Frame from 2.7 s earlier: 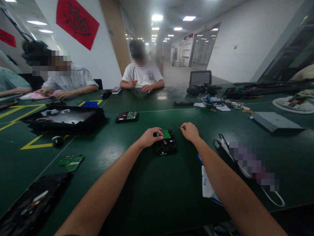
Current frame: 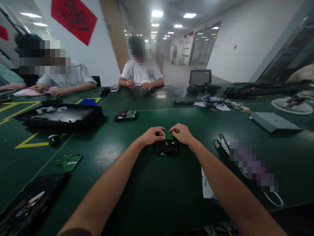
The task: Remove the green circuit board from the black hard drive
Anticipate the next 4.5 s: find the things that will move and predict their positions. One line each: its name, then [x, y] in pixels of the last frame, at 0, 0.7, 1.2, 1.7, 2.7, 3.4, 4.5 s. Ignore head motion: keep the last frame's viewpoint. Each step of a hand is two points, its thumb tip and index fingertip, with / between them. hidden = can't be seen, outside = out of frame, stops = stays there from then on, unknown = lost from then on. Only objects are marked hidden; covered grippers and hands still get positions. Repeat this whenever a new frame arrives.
yellow and black screwdriver: [177, 131] [188, 121] [179, 117] [176, 121] [184, 122] stops
right hand: [173, 131]/[170, 132] [185, 119]/[183, 113] [173, 115]/[174, 111] [177, 113]/[173, 110] [181, 125]/[188, 112] [180, 127]/[186, 113] [179, 127]/[185, 114]

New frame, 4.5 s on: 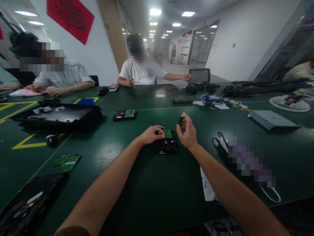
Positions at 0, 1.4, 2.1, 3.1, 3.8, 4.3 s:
left hand: [164, 137]/[164, 136] [166, 136]/[164, 126] [167, 136]/[164, 129] stops

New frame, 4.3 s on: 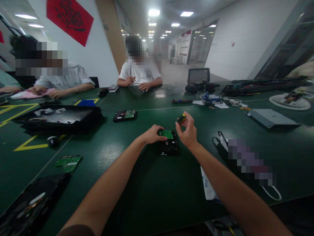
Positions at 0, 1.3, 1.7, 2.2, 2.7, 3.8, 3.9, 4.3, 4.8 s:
right hand: [177, 124]/[185, 112] [173, 124]/[180, 111] stops

